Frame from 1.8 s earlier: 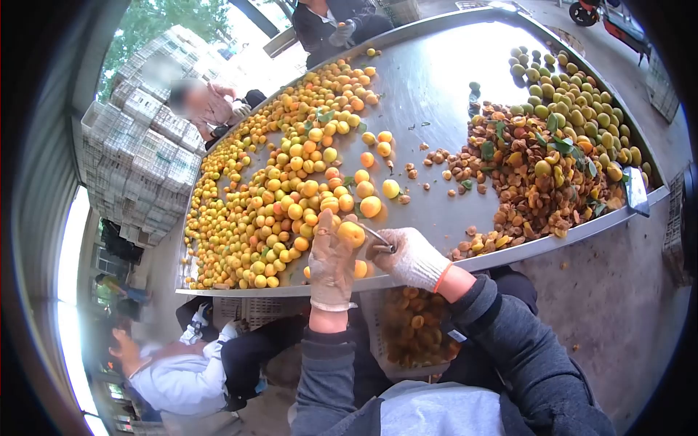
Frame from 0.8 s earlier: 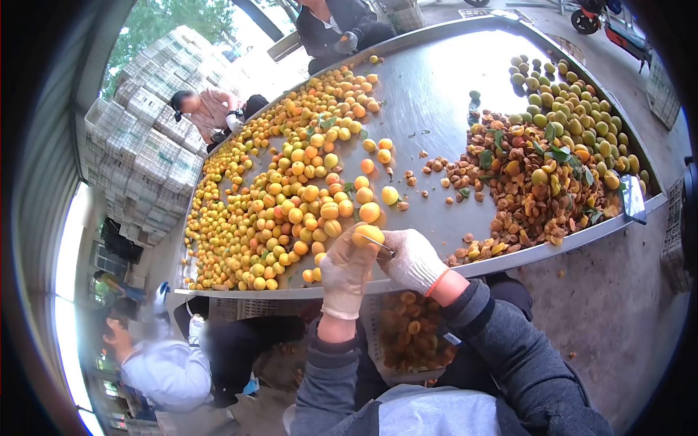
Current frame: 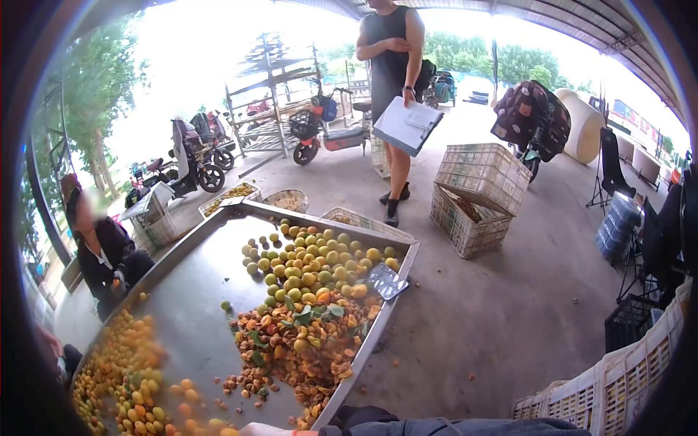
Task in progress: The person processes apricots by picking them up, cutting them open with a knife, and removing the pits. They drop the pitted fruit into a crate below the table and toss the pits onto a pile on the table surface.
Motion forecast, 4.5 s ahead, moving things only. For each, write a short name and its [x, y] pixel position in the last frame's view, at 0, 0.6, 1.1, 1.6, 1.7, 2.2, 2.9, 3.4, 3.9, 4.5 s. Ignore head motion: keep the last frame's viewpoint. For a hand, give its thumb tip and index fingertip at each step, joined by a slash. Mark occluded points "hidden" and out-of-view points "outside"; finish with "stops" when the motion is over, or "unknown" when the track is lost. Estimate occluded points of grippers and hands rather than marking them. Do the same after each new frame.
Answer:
curved knife with red handle: hidden hidden outside outside outside outside [227, 416] [222, 415] [231, 424] [224, 435]
yellow-orange apricot: [230, 433] outside outside outside outside outside outside outside outside outside
left hand: [234, 425]/[216, 416] outside outside outside outside outside outside outside outside outside
right hand: outside outside outside outside outside outside [210, 416]/[205, 410] [205, 419]/[199, 414] [214, 407]/[209, 401] outside/[211, 435]

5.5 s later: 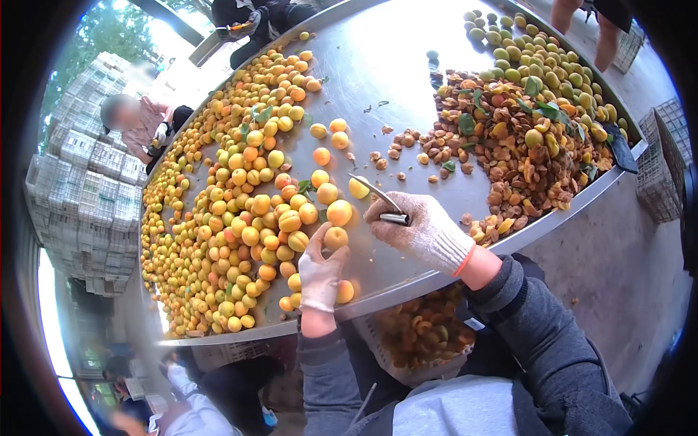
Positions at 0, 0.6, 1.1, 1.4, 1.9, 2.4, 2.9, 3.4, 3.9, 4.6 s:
curved knife with red handle: [390, 209] [357, 252] [356, 254] [360, 255] [361, 255] [350, 254] [349, 256] [346, 257] [359, 257] [360, 224]
yellow-orange apricot: [336, 239] [326, 242] [321, 246] [330, 248] [330, 251] [331, 248] [334, 246] [325, 245] [324, 247] [337, 246]
left hand: [347, 248]/[333, 227] [326, 254]/[322, 223] [316, 256]/[324, 227] [329, 251]/[327, 230] [343, 258]/[333, 230] [338, 264]/[308, 228] [345, 248]/[318, 225] [335, 250]/[311, 224] [322, 264]/[313, 227] [348, 248]/[330, 229]
right hand: [376, 228]/[371, 221] [356, 263]/[349, 253] [355, 262]/[340, 250] [361, 261]/[350, 251] [358, 263]/[346, 251] [353, 259]/[348, 253] [357, 260]/[347, 249] [348, 268]/[347, 263] [368, 272]/[367, 269] [340, 247]/[340, 224]

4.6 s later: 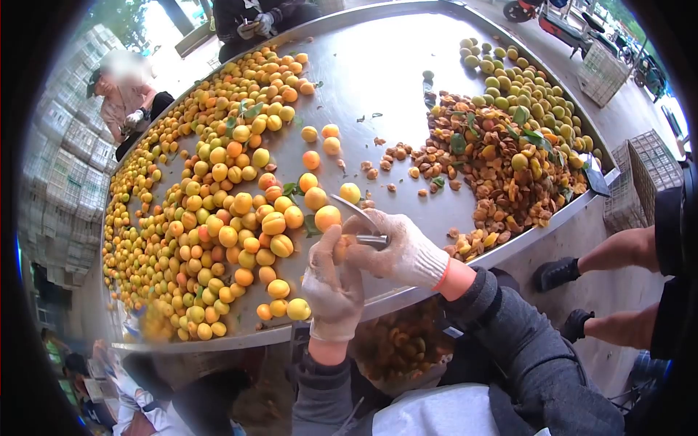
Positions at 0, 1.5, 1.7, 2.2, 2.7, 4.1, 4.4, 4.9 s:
curved knife with red handle: [368, 228] [421, 195] [405, 203] [376, 214] [422, 210] [366, 274] stops
yellow-orange apricot: [345, 249] [361, 262] [359, 262] [329, 261] hidden hidden hidden hidden
orange apricot: [329, 300] [329, 300] [329, 300] [329, 300] [329, 300] [340, 266] [333, 267] [338, 271]
left hand: [352, 252]/[337, 231] [337, 245]/[364, 236] [339, 242]/[369, 232] [309, 248]/[325, 232] [309, 283]/[303, 278] [351, 271]/[304, 237] [350, 277]/[314, 235] [364, 281]/[326, 244]
right hand: [347, 250]/[345, 227] [406, 173]/[403, 160] [400, 176]/[394, 163] [368, 220]/[369, 196] [405, 217]/[403, 195] [360, 282]/[353, 277] [353, 280]/[347, 274] [356, 286]/[344, 279]

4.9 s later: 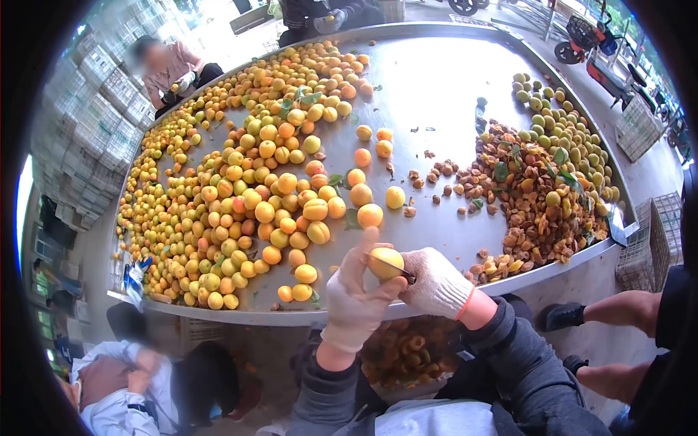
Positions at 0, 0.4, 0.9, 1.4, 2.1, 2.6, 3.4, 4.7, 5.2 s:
curved knife with red handle: [405, 274] [408, 272] [399, 270] [389, 267] [404, 263] [396, 267] [424, 231] [463, 199] [460, 202]
orange apricot: [385, 263] [388, 264] [387, 264] [382, 264] [390, 252] [376, 247] [391, 255] [398, 282] [393, 280]
left hand: [408, 277]/[377, 236] [404, 277]/[380, 239] [411, 277]/[381, 239] [396, 278]/[382, 234] [407, 267]/[381, 233] [385, 257]/[361, 224] [407, 260]/[390, 230] [383, 242]/[410, 245] [380, 249]/[396, 244]
right hand: [394, 283]/[384, 273] [393, 282]/[386, 267] [386, 280]/[381, 267] [378, 294]/[370, 284] [386, 276]/[380, 269] [383, 272]/[379, 259] [399, 255]/[397, 242] [437, 191]/[431, 176] [437, 192]/[432, 177]

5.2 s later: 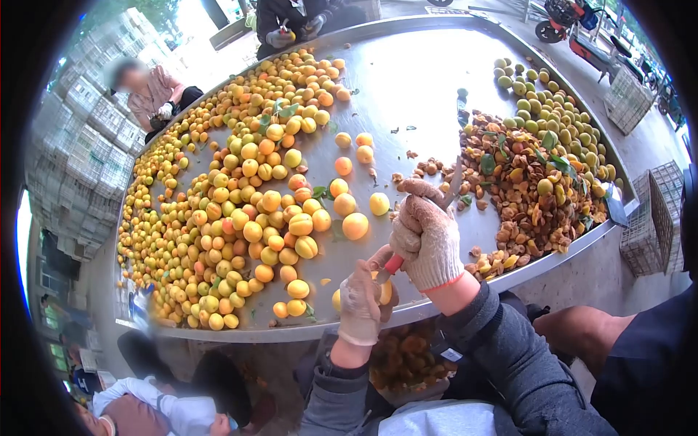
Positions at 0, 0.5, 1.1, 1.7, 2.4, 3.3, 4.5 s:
curved knife with red handle: [438, 207] [434, 220] [392, 239] [418, 219] [421, 240] [381, 283] [378, 287]
orange apricot: [382, 290] [363, 278] [333, 275] [336, 311] hidden hidden hidden
yellow-green apricot: [338, 300] hidden hidden hidden [352, 271] [353, 275] [345, 275]
left hand: [362, 262]/[380, 253] [349, 264]/[371, 249] [311, 259]/[339, 249] [322, 296]/[343, 284] [347, 278]/[345, 247] [368, 282]/[338, 250] [371, 285]/[347, 245]
right hand: [413, 199]/[407, 184] [412, 195]/[408, 181] [379, 258]/[378, 243] [397, 235]/[400, 232] [400, 259]/[394, 256] [372, 290]/[362, 281] [360, 294]/[346, 284]

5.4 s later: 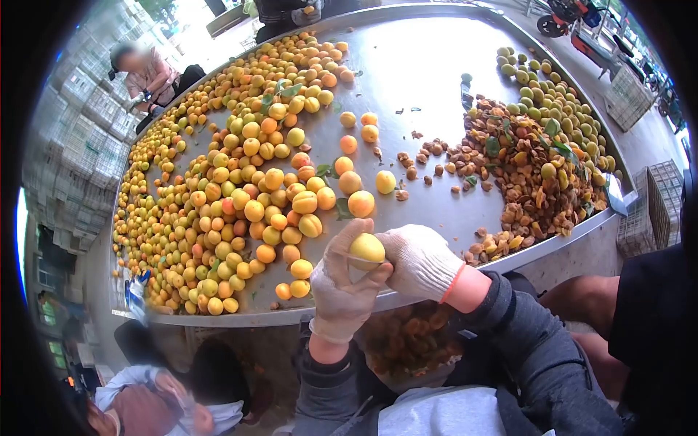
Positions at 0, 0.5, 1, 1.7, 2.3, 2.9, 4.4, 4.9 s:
curved knife with red handle: [369, 264] [362, 258] [380, 257] [379, 263] [384, 257] [409, 228] [457, 217] [465, 193]
yellow-green apricot: [366, 251] [363, 247] [364, 244] [349, 243] [367, 243] [360, 241] [399, 268] [397, 262]
left hand: [395, 267]/[360, 223] [391, 259]/[355, 224] [391, 259]/[356, 218] [371, 252]/[357, 220] [387, 256]/[355, 225] [370, 249]/[340, 215] [382, 236]/[399, 236] [387, 235]/[399, 230]
right hand: [384, 266]/[372, 256] [380, 263]/[372, 249] [378, 276]/[371, 271] [376, 272]/[368, 263] [376, 276]/[364, 263] [383, 251]/[379, 235] [407, 215]/[398, 200] [421, 191]/[414, 172]

